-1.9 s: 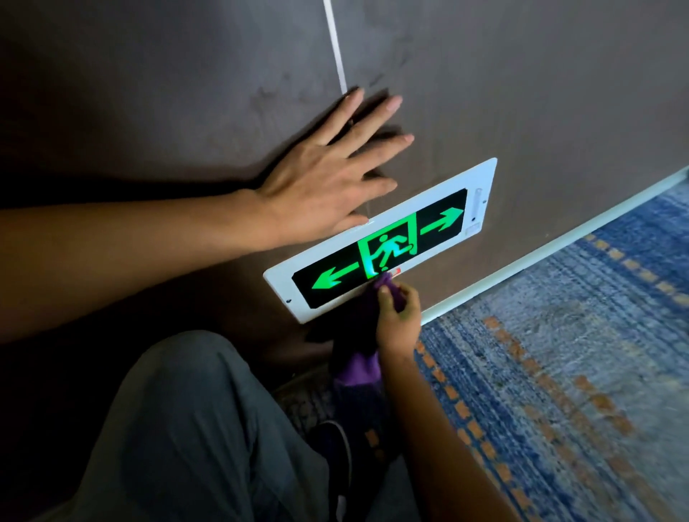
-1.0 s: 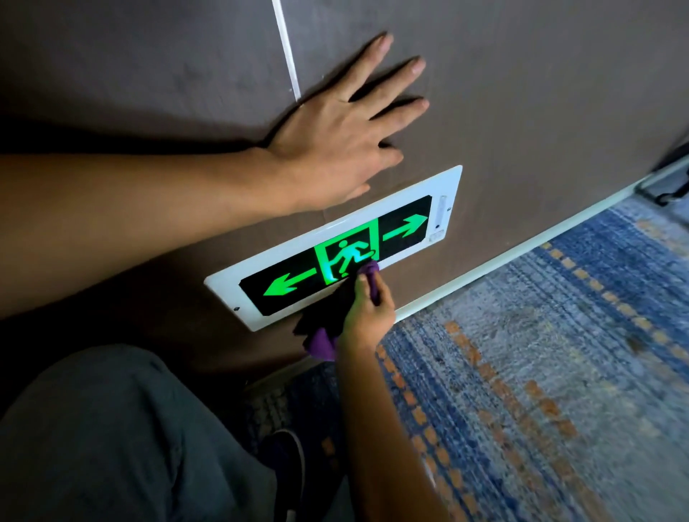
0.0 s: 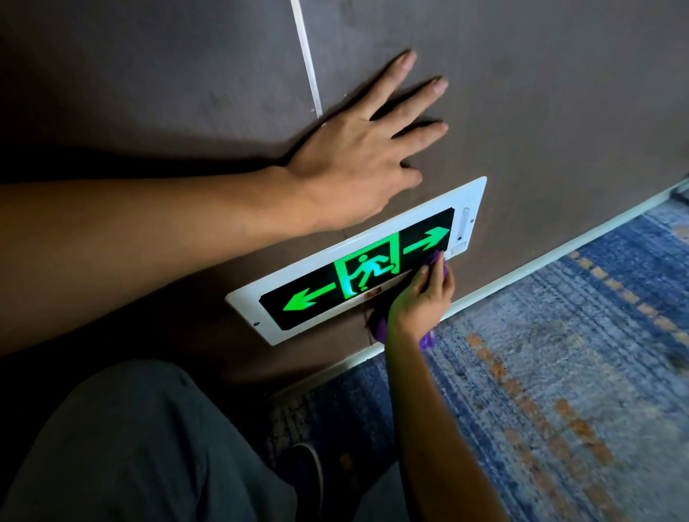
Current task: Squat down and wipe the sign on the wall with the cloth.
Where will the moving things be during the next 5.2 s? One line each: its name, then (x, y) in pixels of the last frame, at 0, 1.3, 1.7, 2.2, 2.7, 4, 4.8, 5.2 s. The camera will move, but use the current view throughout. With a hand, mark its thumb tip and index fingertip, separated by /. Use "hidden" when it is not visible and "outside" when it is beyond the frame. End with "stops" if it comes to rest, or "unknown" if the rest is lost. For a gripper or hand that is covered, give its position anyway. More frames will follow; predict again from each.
purple cloth: (396, 303) (448, 255) (458, 227) (428, 235) (383, 274) hidden hidden (422, 247)
left hand: (392, 198)/(409, 175) (396, 187)/(433, 157) (385, 192)/(441, 153) (389, 195)/(411, 156) (385, 196)/(420, 151) (401, 184)/(407, 157) (401, 170)/(406, 163) (403, 173)/(408, 162)
right hand: (423, 270)/(436, 258) (435, 248)/(459, 231) (478, 210)/(495, 200) (407, 236)/(429, 216) (404, 262)/(436, 239) unknown

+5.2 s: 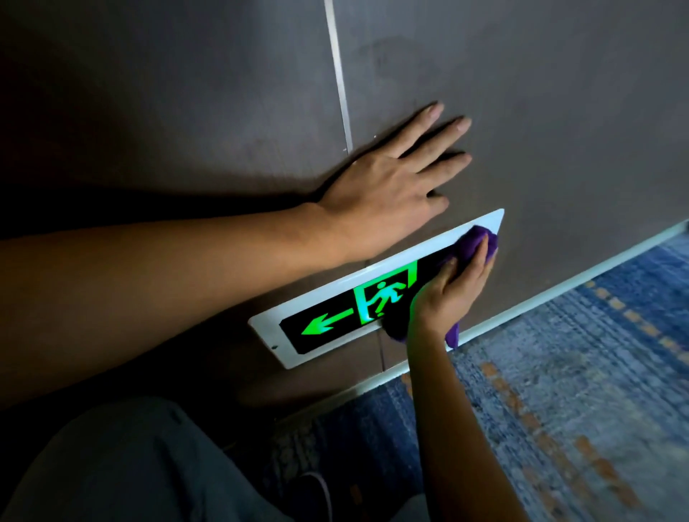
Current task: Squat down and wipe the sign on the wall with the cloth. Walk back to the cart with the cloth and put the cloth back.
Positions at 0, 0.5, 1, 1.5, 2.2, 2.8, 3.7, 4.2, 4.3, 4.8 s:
purple cloth: (439, 274) (463, 329) (466, 426) (497, 519) hidden hidden hidden hidden hidden hidden
left hand: (427, 206)/(430, 194) (440, 270)/(449, 226) (508, 400)/(510, 365) (485, 507)/(508, 446) unknown
right hand: (456, 263)/(485, 243) (493, 303)/(527, 281) (482, 421)/(507, 349) (510, 513)/(552, 456) unknown

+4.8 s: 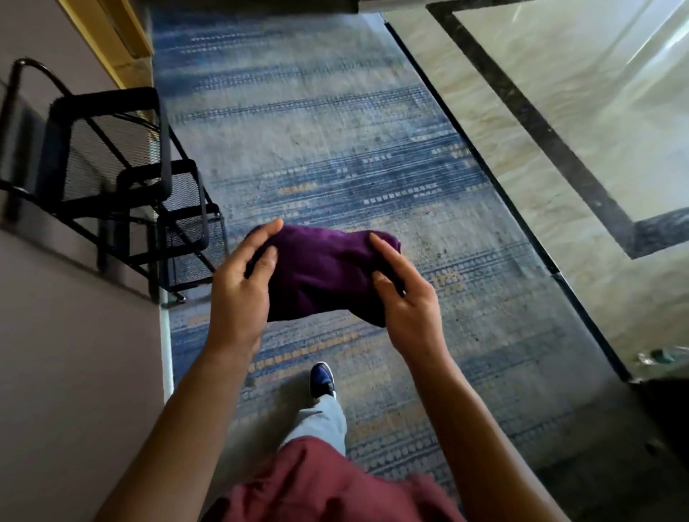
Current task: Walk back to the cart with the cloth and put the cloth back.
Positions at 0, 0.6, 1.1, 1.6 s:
purple cloth: (323, 272) (235, 114) (135, 98) (99, 130)
left hand: (277, 250)/(280, 223) (210, 105)/(196, 88) (110, 102)/(93, 94) (92, 140)/(78, 142)
right hand: (374, 276)/(373, 239) (256, 110)/(266, 79) (154, 88)/(142, 63) (108, 113)/(86, 94)

